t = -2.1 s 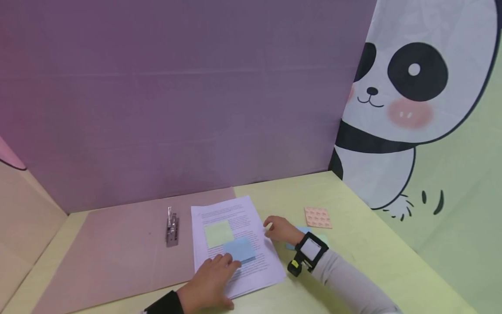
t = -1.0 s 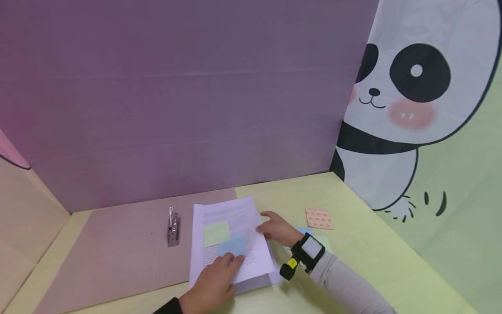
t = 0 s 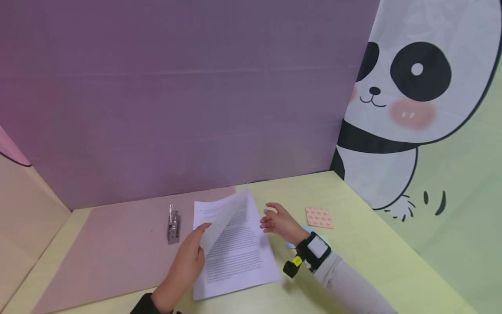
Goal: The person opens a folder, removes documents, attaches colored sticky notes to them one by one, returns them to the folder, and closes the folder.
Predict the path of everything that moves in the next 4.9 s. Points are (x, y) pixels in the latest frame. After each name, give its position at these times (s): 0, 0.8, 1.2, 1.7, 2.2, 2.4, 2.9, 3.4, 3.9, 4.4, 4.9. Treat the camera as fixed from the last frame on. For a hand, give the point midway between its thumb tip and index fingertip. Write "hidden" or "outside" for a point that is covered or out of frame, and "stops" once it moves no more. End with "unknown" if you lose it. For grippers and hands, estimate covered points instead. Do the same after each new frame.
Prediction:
stapled white printed document: (231, 244) (218, 243) (217, 243) (218, 243) (217, 243) (218, 243) (217, 244) (217, 244) (221, 243) stops
pink sticky note pad: (319, 217) (319, 217) (319, 217) (319, 217) (309, 216) (309, 216) (307, 216) (306, 217) (307, 213) (297, 213) (278, 223)
left hand: (205, 234) (146, 232) (127, 237) (127, 242) (142, 243) (145, 243) (147, 245) (148, 245) (154, 245) (174, 242) (199, 241)
right hand: (266, 208) (278, 212) (291, 209) (307, 212) (313, 219) (312, 219) (312, 219) (311, 216) (316, 205) (303, 202) (285, 210)

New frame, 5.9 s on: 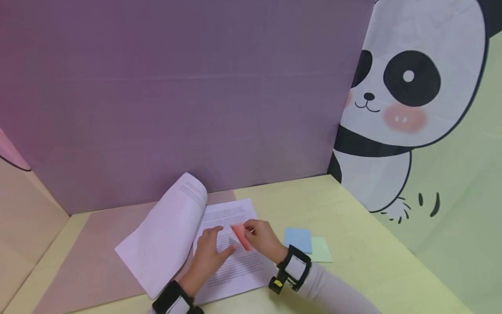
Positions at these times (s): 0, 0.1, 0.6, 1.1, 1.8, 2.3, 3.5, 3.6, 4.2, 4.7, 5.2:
pink sticky note pad: (241, 236) (240, 237) (239, 238) (236, 238) (242, 241) (243, 239) (245, 243) (247, 242) (252, 242) (261, 234) (285, 225)
single pink sticky note: hidden hidden hidden hidden hidden (228, 244) (225, 241) (226, 241) (227, 242) (217, 238) (203, 236)
left hand: (230, 237) (231, 236) (232, 237) (234, 239) (230, 242) (225, 245) (219, 239) (219, 239) (218, 241) (205, 240) (193, 238)
right hand: (245, 231) (244, 231) (243, 232) (239, 235) (243, 234) (244, 234) (253, 235) (255, 235) (264, 237) (276, 230) (299, 224)

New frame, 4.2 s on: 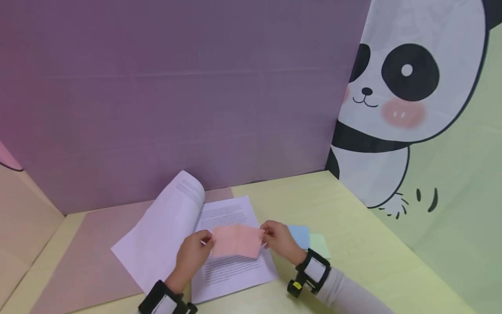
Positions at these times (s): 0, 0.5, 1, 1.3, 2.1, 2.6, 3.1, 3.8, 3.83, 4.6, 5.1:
pink sticky note pad: (249, 242) (258, 233) (283, 223) (290, 224) (293, 228) stops
single pink sticky note: (224, 241) (214, 237) (200, 235) (200, 236) (200, 234) (202, 231) (215, 231) (222, 231) (222, 231) (219, 237) (222, 228)
left hand: (215, 240) (203, 239) (191, 237) (191, 237) (191, 236) (195, 232) (207, 232) (217, 238) (218, 238) (210, 230) (212, 223)
right hand: (261, 235) (274, 228) (297, 222) (304, 222) (303, 222) (270, 220) (235, 222) (232, 226) (232, 226) (229, 224) (232, 216)

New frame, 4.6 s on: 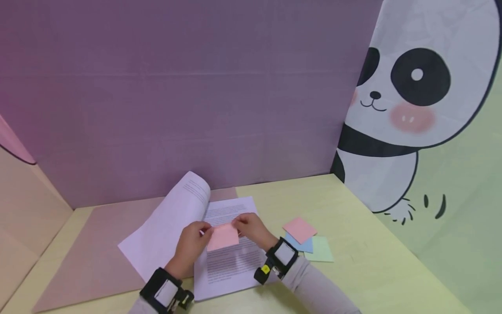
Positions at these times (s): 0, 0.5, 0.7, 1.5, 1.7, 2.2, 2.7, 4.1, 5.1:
single pink sticky note: (224, 236) (227, 227) (228, 227) (227, 234) (228, 234) (228, 235) (226, 236) (226, 237) (228, 233)
left hand: (214, 229) (217, 222) (217, 223) (216, 227) (216, 227) (216, 227) (215, 227) (223, 240) (218, 233)
right hand: (233, 224) (237, 216) (235, 219) (235, 228) (235, 229) (235, 230) (234, 230) (232, 234) (241, 233)

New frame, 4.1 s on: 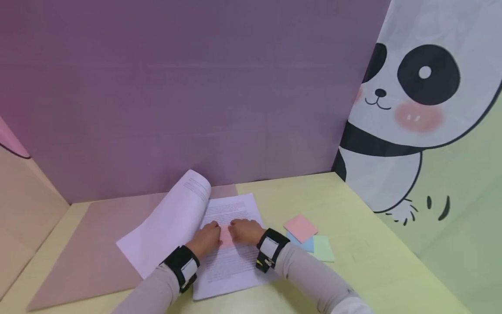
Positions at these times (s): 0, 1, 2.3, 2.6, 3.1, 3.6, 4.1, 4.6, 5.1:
stapled white printed document: (222, 252) (222, 252) (222, 252) (217, 247) (216, 247) (214, 244) (214, 243) (220, 242) (221, 240)
left hand: (222, 237) (218, 231) (118, 233) (125, 238) (124, 237) (145, 233) (166, 232) (189, 229) (178, 227)
right hand: (232, 232) (241, 230) (271, 226) (270, 229) (269, 231) (263, 233) (259, 233) stops

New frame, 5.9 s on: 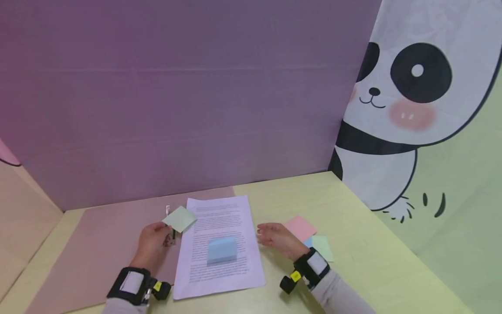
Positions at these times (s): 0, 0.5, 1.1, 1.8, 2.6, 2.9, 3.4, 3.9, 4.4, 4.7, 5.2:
single light green sticky note: (180, 219) (180, 219) (187, 217) (206, 220) (218, 214) (221, 219) (222, 222) (222, 225) stops
left hand: (168, 227) (169, 221) (178, 213) (205, 215) (224, 217) (218, 216) (217, 224) (217, 229) stops
right hand: (260, 230) (254, 228) (250, 224) (223, 221) (225, 216) (227, 217) (229, 220) (230, 221) (228, 212) (222, 215) (231, 215)

